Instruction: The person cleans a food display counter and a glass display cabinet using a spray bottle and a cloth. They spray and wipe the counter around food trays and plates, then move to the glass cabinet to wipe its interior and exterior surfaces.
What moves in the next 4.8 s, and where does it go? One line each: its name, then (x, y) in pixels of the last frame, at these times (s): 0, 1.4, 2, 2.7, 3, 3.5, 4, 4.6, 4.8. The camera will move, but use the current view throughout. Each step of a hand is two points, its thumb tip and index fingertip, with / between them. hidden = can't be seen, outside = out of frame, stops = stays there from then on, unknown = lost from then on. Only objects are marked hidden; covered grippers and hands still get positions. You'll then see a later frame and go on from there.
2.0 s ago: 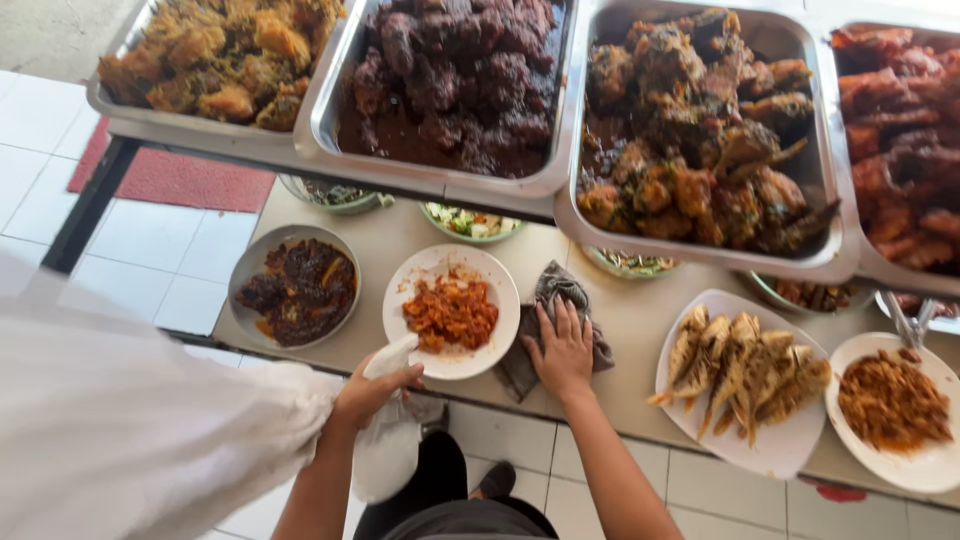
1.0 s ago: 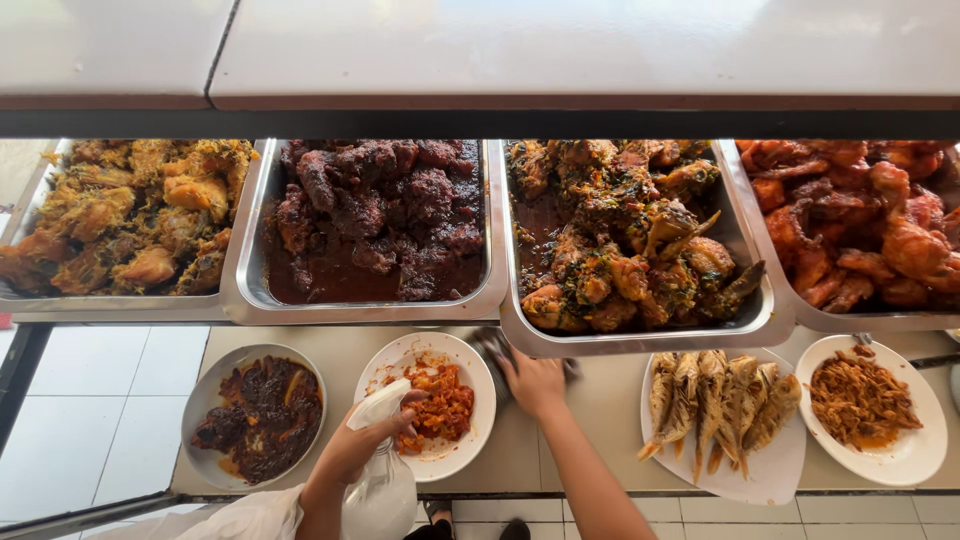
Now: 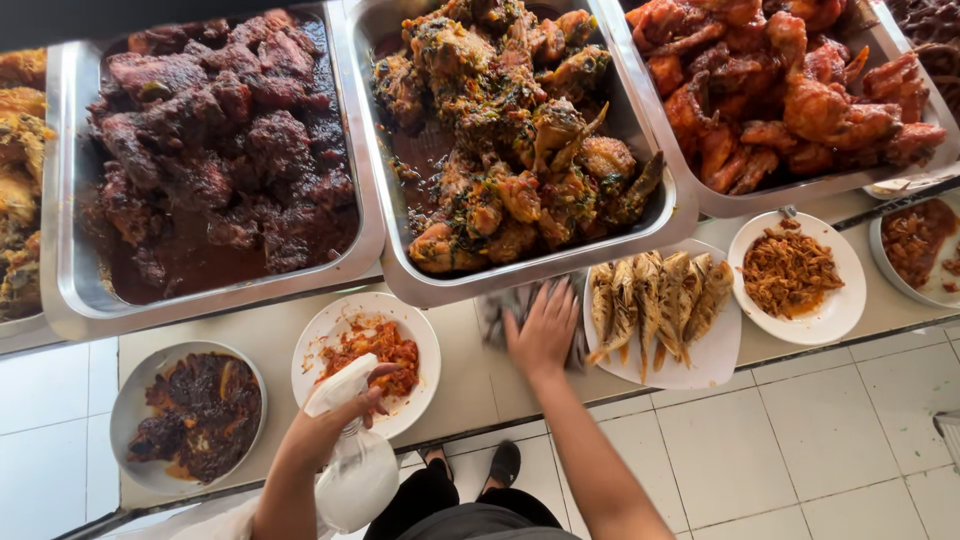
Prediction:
white spray bottle: (355, 457) outside outside outside (325, 525) (433, 461) (462, 376) (461, 348) (464, 344)
grey cleaning cloth: (531, 318) (467, 309) (445, 271) (448, 275) (457, 287) (506, 324) (533, 332) (534, 305) (529, 301)
left hand: (378, 391)/(391, 370) (309, 475)/(316, 453) (294, 493)/(303, 467) (287, 463)/(292, 439) (324, 443)/(331, 421) (451, 396)/(454, 391) (498, 334)/(498, 328) (486, 302)/(479, 293) (483, 302)/(481, 291)
right hand: (505, 310)/(550, 282) (442, 336)/(425, 314) (413, 274)/(415, 241) (411, 267)/(416, 237) (429, 292)/(429, 257) (487, 340)/(504, 304) (500, 340)/(516, 304) (509, 292)/(537, 272) (510, 283)/(539, 259)

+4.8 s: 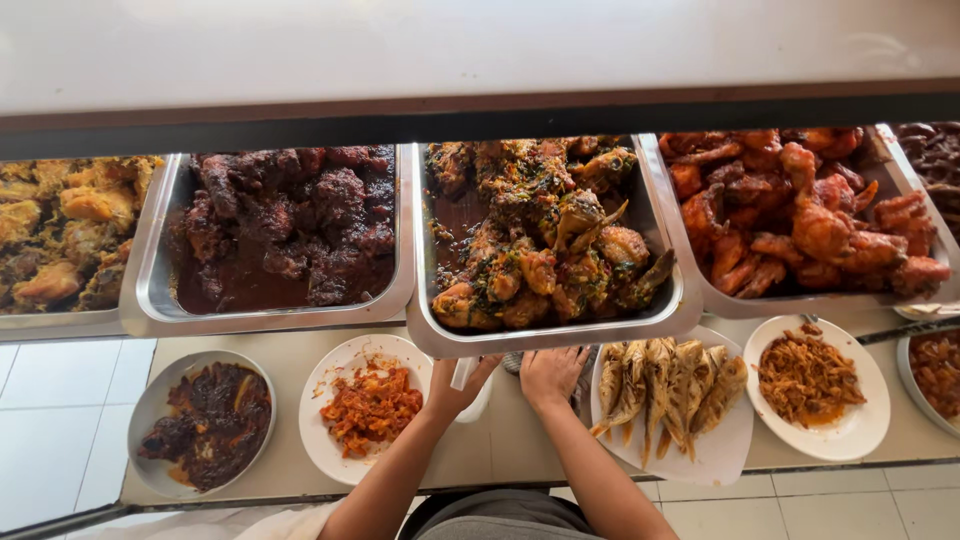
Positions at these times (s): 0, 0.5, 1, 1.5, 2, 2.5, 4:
white spray bottle: (473, 393) (462, 386) (456, 396) (409, 442) (388, 473) (387, 483) (406, 457)
grey cleaning cloth: (543, 361) (542, 371) (518, 398) (472, 377) (479, 373) (479, 415) (545, 333)
left hand: (497, 355)/(497, 344) (492, 360)/(490, 343) (484, 377)/(479, 365) (418, 424)/(408, 408) (394, 453)/(384, 442) (392, 461)/(382, 450) (411, 435)/(407, 419)
right hand: (527, 341)/(559, 323) (522, 347)/(543, 332) (489, 394)/(508, 364) (441, 354)/(437, 341) (457, 377)/(457, 344) (466, 441)/(453, 398) (535, 329)/(575, 303)

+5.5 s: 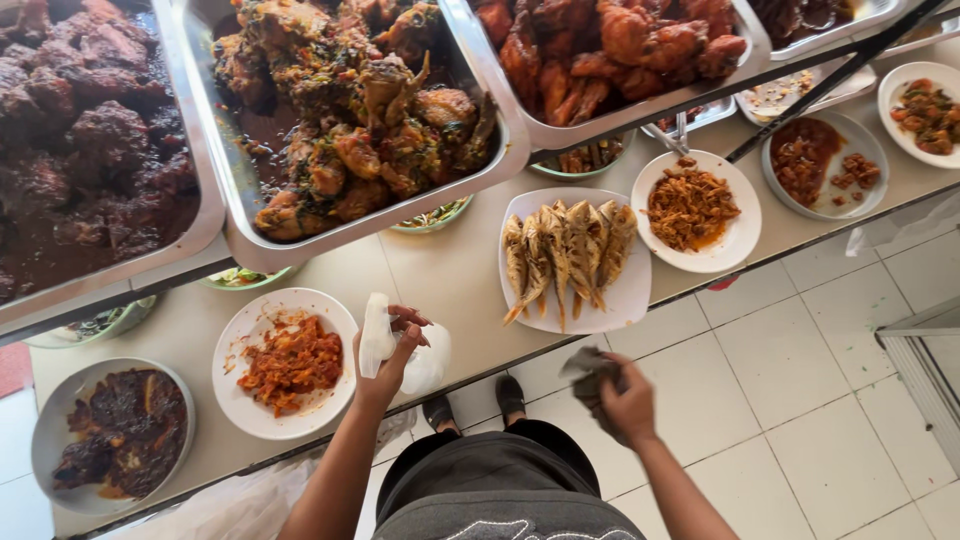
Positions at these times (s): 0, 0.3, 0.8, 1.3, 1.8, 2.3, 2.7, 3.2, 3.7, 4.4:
white spray bottle: (408, 353) (422, 349) (426, 373) (437, 401) (388, 440) (373, 446) (378, 432) (399, 424) (428, 396) (470, 359)
grey cleaning cloth: (597, 387) (617, 359) (623, 351) (605, 359) (557, 367) (547, 362) (546, 356) (583, 293) (533, 239) (585, 228)
square white plate of fried fish: (574, 260) (574, 260) (569, 258) (534, 279) (466, 310) (448, 307) stops
left hand: (416, 327)/(413, 312) (431, 325)/(428, 309) (434, 346)/(427, 331) (440, 369)/(429, 356) (381, 406)/(369, 394) (361, 415)/(350, 401) (367, 397)/(359, 383) (393, 393)/(383, 374) (414, 371)/(401, 356) (459, 331)/(447, 317)
right hand: (604, 376)/(606, 355) (629, 316)/(631, 316) (612, 310)/(615, 302) (587, 323)/(592, 319) (530, 336)/(535, 330) (517, 332)/(536, 332) (515, 333)/(532, 331) (570, 273)/(587, 254) (510, 250)/(505, 226) (557, 238)/(571, 212)

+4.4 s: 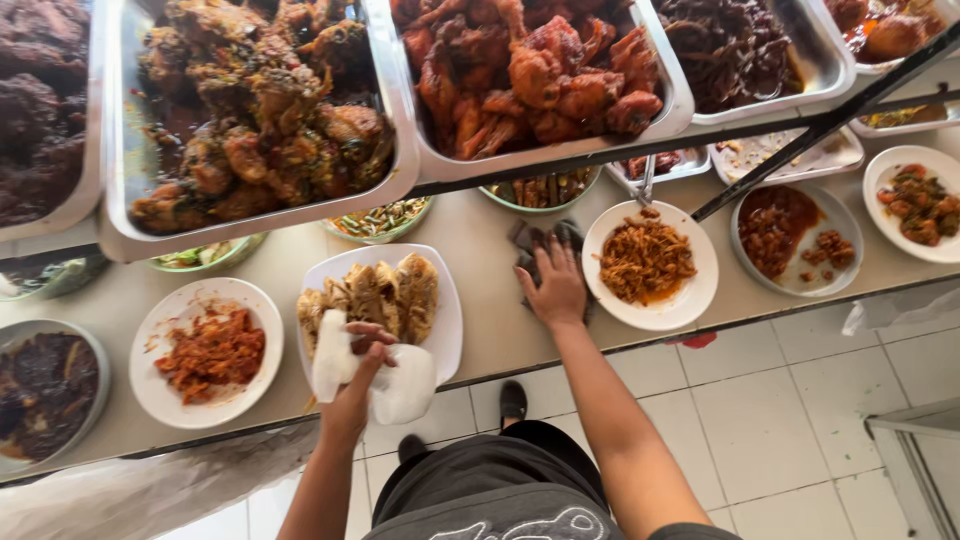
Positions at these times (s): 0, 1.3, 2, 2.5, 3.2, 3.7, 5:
white spray bottle: (386, 378) (390, 372) (398, 372) (387, 395) (356, 418) (338, 433) (342, 407)
grey cleaning cloth: (549, 262) (495, 307) (471, 250) (487, 262) (463, 237) (472, 243) (531, 270)
left hand: (379, 348)/(372, 331) (387, 339)/(383, 321) (390, 343)/(380, 329) (378, 360)/(367, 345) (341, 384)/(332, 374) (321, 401)/(311, 389) (345, 368)/(338, 355)
right hand: (519, 268)/(538, 245) (524, 287)/(542, 252) (450, 269)/(458, 233) (477, 266)/(470, 238) (435, 234)/(441, 232) (448, 253)/(454, 248) (518, 268)/(526, 265)

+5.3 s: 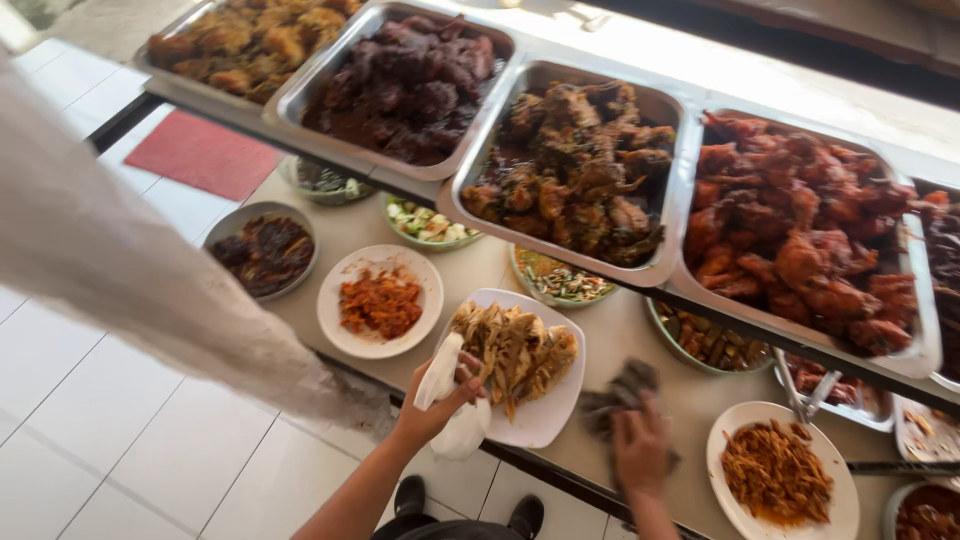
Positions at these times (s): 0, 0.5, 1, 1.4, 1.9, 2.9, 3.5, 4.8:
white spray bottle: (454, 408) (473, 412) (441, 413) (397, 408) (415, 418) outside (561, 516) (519, 511)
grey cleaning cloth: (624, 411) (606, 414) (646, 398) (644, 406) (637, 459) outside (665, 539) (716, 508)
round white plate of shredded orange-brown food: (780, 477) (780, 477) (780, 477) (780, 477) (780, 477) (781, 476) (753, 479) (644, 421)
left hand: (477, 382)/(476, 369) (501, 386)/(503, 367) (469, 383)/(472, 357) (427, 373)/(434, 346) (452, 398)/(464, 379) (596, 521)/(603, 495) (599, 507)/(605, 483) (548, 493)/(553, 467)
right hand: (616, 416)/(622, 412) (594, 420)/(602, 412) (630, 382)/(642, 383) (630, 387)/(643, 388) (629, 447)/(644, 444) (733, 539)/outside (707, 506)/(699, 507) (697, 472)/(709, 452)

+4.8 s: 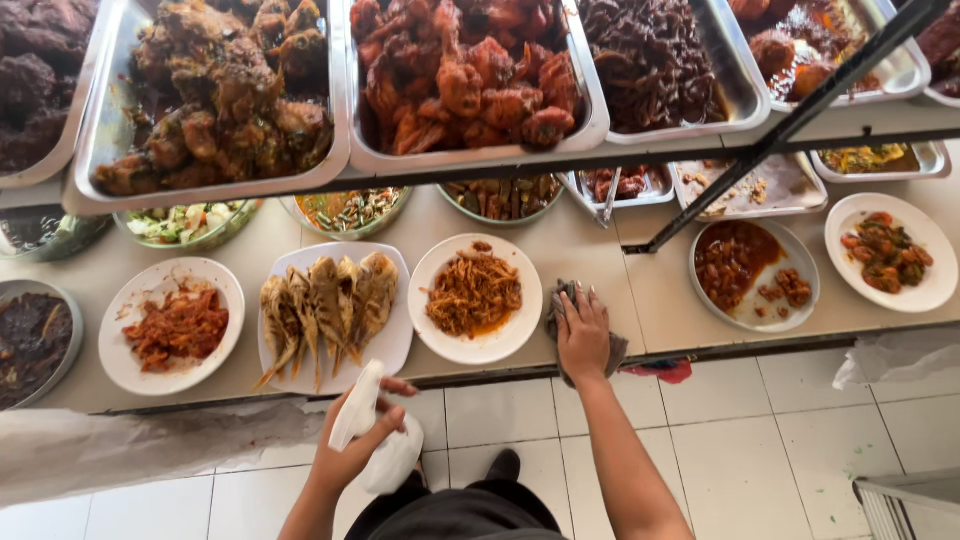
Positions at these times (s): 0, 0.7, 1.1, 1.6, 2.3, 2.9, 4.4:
white spray bottle: (382, 441) (385, 438) (395, 424) (411, 410) (436, 390) (518, 385) (531, 430)
grey cleaning cloth: (583, 333) (566, 280) (572, 260) (630, 301) (647, 343) (650, 303) (706, 365)
left hand: (401, 411)/(403, 386) (399, 411)/(399, 389) (411, 400)/(411, 377) (438, 393)/(445, 370) (464, 377)/(474, 356) (540, 366)/(542, 346) (580, 414)/(579, 396)
right hand: (558, 314)/(562, 292) (545, 269)/(546, 249) (549, 239)/(558, 219) (601, 286)/(633, 272) (639, 330)/(668, 318) (641, 273)/(658, 251) (744, 318)/(738, 329)

